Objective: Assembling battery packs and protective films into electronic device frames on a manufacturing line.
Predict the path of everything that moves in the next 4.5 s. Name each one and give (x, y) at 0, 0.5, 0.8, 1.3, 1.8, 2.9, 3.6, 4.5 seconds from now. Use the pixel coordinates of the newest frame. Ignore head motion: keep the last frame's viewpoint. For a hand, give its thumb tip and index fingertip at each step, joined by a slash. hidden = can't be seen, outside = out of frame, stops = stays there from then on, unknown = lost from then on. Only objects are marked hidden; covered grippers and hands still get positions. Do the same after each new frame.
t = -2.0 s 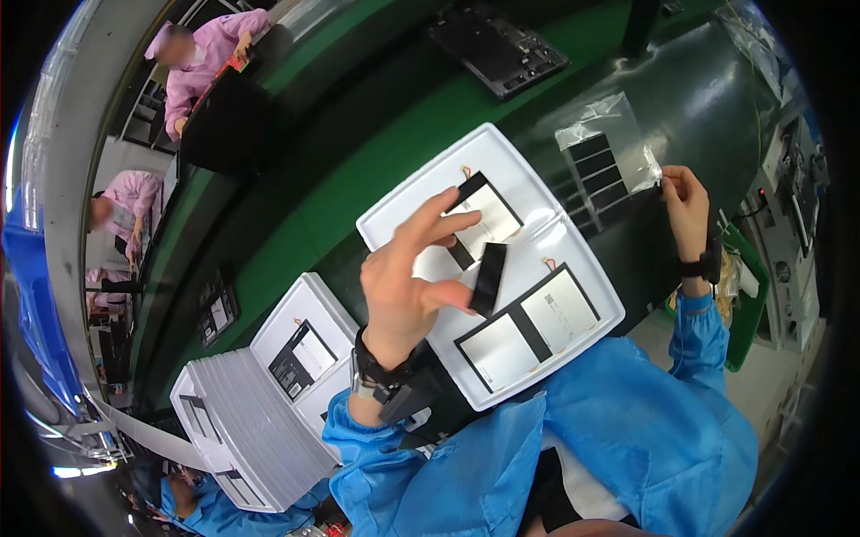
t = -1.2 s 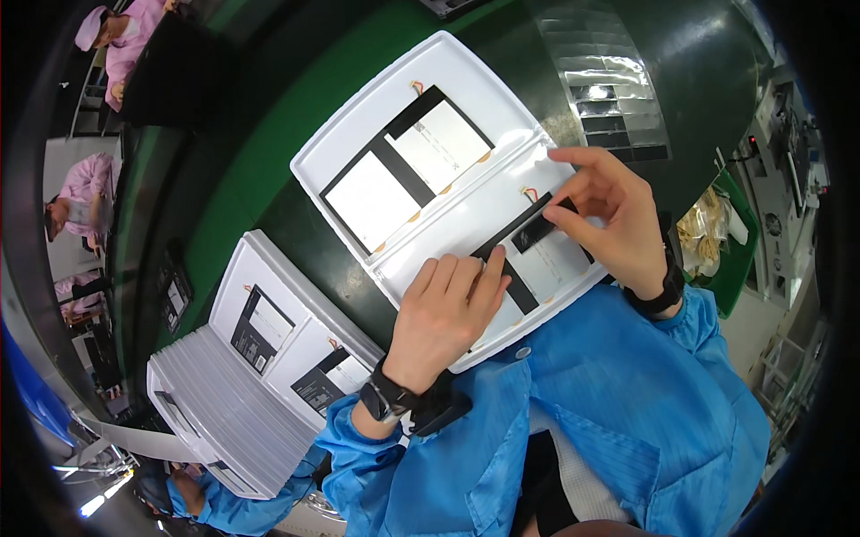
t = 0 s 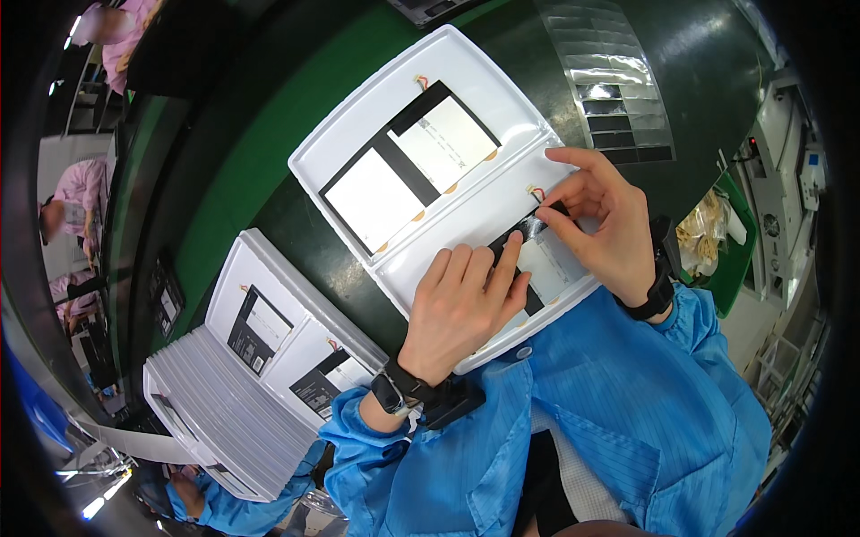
white tray with two silver batteries: (450, 201) (450, 201) (450, 201) (450, 201) (461, 204) (298, 228) (235, 398) (203, 446)
left hand: (513, 276)/(519, 238) (510, 278)/(512, 238) (509, 278)/(511, 241) (513, 279)/(526, 226) (427, 299)/(382, 268) (193, 387)/(176, 400) (204, 444)/(190, 426) (193, 395)/(177, 386)
right hand: (544, 214)/(550, 157) (551, 212)/(554, 144) (554, 212)/(554, 145) (542, 196)/(551, 123) (591, 166)/(573, 133) (457, 201)/(359, 51) (306, 447)/(247, 377) (391, 338)/(346, 337)

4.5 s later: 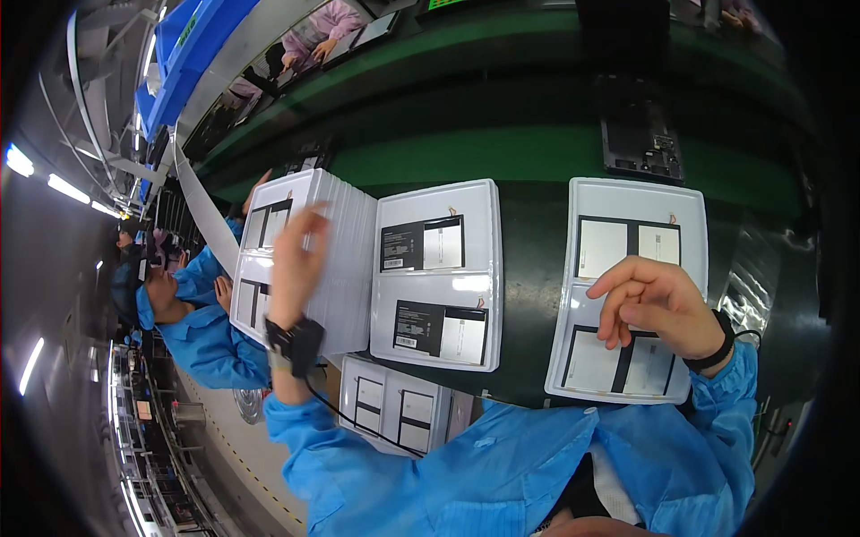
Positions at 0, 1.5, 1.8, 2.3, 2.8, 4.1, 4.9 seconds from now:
black and silver battery pack: (422, 244) (623, 183) (616, 167) (624, 173) (605, 149) (501, 127) (647, 156)
black device frame: (640, 128) (640, 128) (640, 128) (640, 128) (640, 128) (640, 128) (670, 100)
tan adhesive backing paper: hidden (671, 157) (664, 163) (650, 175) (634, 189) (789, 372) hidden
left hand: (323, 231)/(319, 212) (629, 168)/(620, 141) (623, 153)/(606, 129) (649, 182)/(618, 126) (629, 147)/(600, 119) (485, 91)/(512, 115) (658, 168)/(634, 122)
right hand: (623, 312)/(592, 295) (677, 164)/(681, 153) (655, 189)/(656, 171) (657, 181)/(657, 166) (641, 202)/(642, 186) (791, 389)/(795, 383) unknown

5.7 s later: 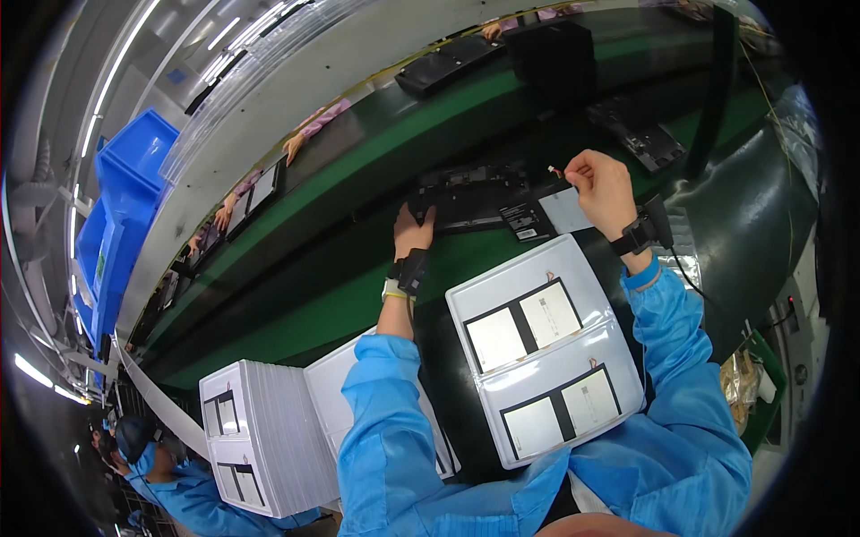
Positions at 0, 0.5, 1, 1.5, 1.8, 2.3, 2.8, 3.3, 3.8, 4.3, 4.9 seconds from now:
black and silver battery pack: (544, 215) (568, 166) (503, 184) (480, 206) (478, 210) (457, 221) stops
black and silver battery pack: (429, 453) (429, 453) (429, 453) (429, 453) (429, 453) (429, 453) (429, 453) (429, 453) (429, 453) (383, 403) (497, 244)
black device frame: (473, 196) (495, 188) (402, 240) stops
left hand: (441, 206)/(415, 199) (510, 205)/(491, 201) (480, 202)/(474, 200) (459, 246)/(442, 185) (458, 245)/(447, 192) (449, 246)/(442, 198) (470, 246)/(448, 206) (453, 248)/(420, 215) (384, 439)/(371, 420) (371, 409)/(356, 392) (477, 235)/(473, 224)
right hand: (578, 176)/(576, 173) (596, 123)/(596, 120) (539, 144)/(535, 140) (508, 169)/(509, 166) (504, 191)/(506, 172) (505, 229)/(499, 177) (493, 241)/(475, 195) (487, 240)/(475, 204) (482, 226)/(465, 190) (484, 293)/(454, 266) (547, 221)/(541, 196)

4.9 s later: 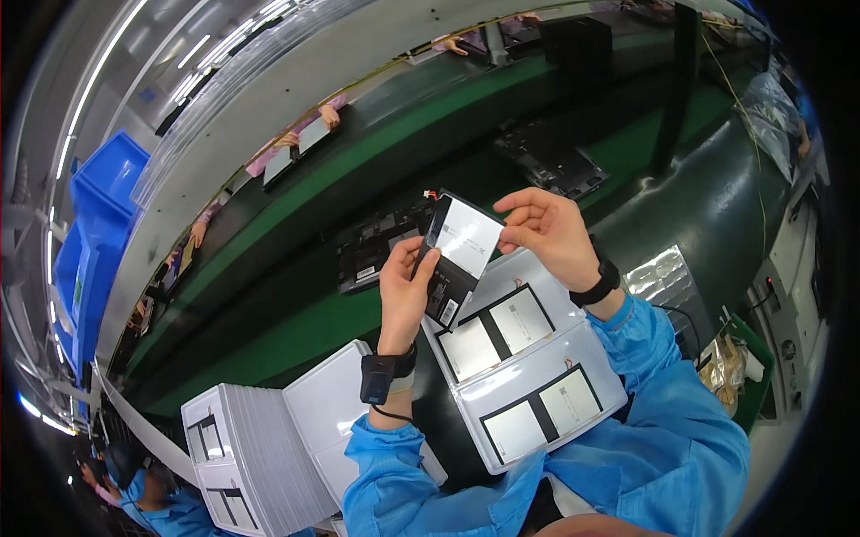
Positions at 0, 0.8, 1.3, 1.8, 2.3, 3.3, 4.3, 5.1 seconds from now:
black and silver battery pack: (457, 258) (437, 245) (461, 257) (436, 269) (419, 270) (413, 275) (472, 270) (568, 223)
black device frame: (554, 158) (554, 158) (554, 158) (554, 158) (554, 158) (554, 158) (554, 158) (488, 196)
tan adhesive backing paper: hidden (477, 232) (468, 255) (460, 276) (459, 253) (746, 305) hidden hidden
left hand: (435, 251)/(431, 240) (409, 243)/(411, 232) (461, 256)/(430, 234) (434, 250)/(420, 231) (399, 257)/(421, 223) (370, 260)/(427, 215) (495, 280)/(444, 223) (482, 258)/(444, 204)
right hand: (504, 232)/(496, 207) (490, 230)/(483, 215) (498, 255)/(492, 222) (486, 271)/(476, 231) (495, 266)/(487, 224) (759, 308)/(761, 304) (621, 218)/(614, 199) (604, 184)/(606, 177)

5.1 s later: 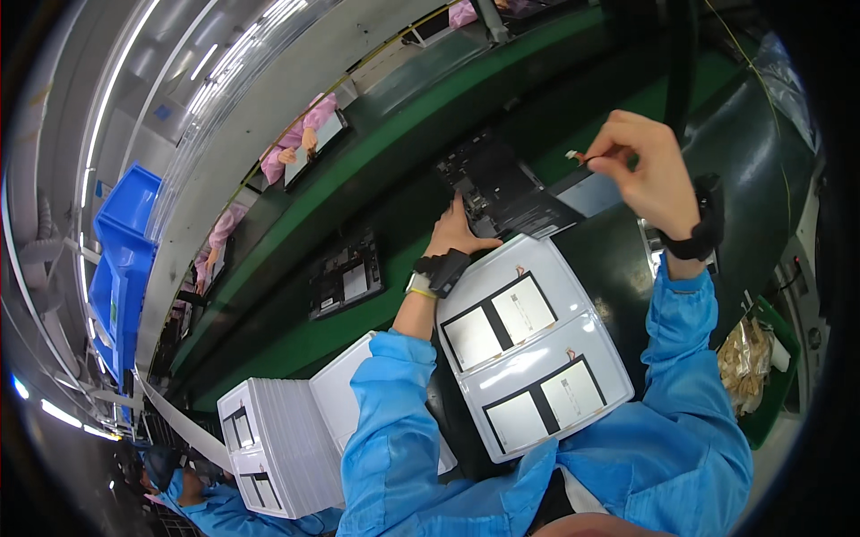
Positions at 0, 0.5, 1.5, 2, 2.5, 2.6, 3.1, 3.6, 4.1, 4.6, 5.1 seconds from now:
black and silver battery pack: (562, 208) (594, 168) (554, 148) (475, 193) (458, 224) (456, 223) (451, 234) (439, 239) stops
black device frame: (489, 181) (480, 176) (465, 206) (436, 228) stops
left hand: (494, 242)/(453, 190) (460, 228)/(433, 195) (471, 217)/(461, 222) (450, 217)/(454, 218) (430, 274)/(404, 212) (433, 274)/(409, 211) (432, 275)/(416, 222) (427, 278)/(414, 228) (450, 266)/(424, 231) (439, 271)/(399, 244) (439, 260)/(394, 237)
right hand: (599, 164)/(599, 156) (639, 130)/(641, 126) (597, 116)/(596, 110) (495, 146)/(493, 142) (477, 184)/(474, 178) (474, 184)/(471, 178) (472, 212)/(469, 193) (483, 250)/(462, 195) (462, 267)/(435, 228) (469, 256)/(441, 219) (465, 242)/(436, 205)

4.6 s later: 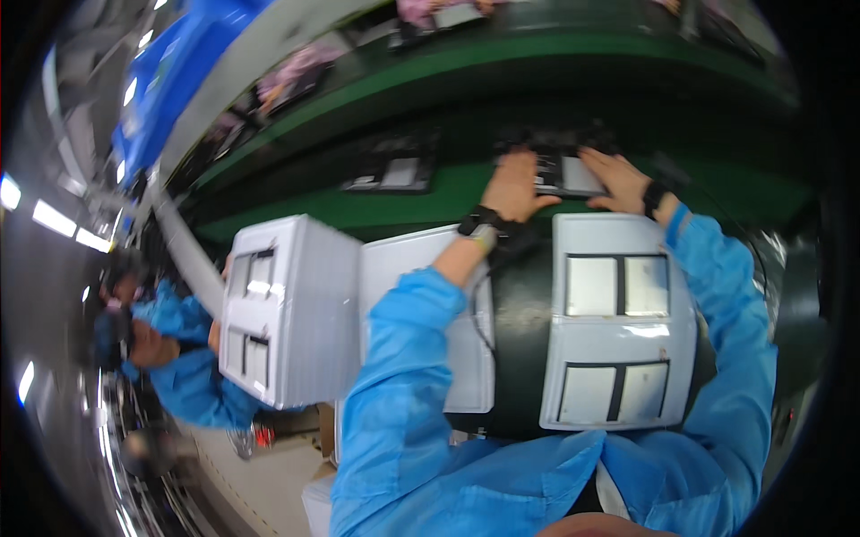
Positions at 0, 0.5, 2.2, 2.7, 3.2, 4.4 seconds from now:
black and silver battery pack: hidden hidden (416, 284) (416, 284) (416, 284) (600, 194)
white plastic tray: (450, 322) (450, 322) (221, 462) outside (375, 525) hidden
left hand: (555, 200)/(528, 152) (556, 190)/(520, 143) (214, 446)/(206, 444) outside (340, 494)/(328, 486) (606, 179)/(597, 162)

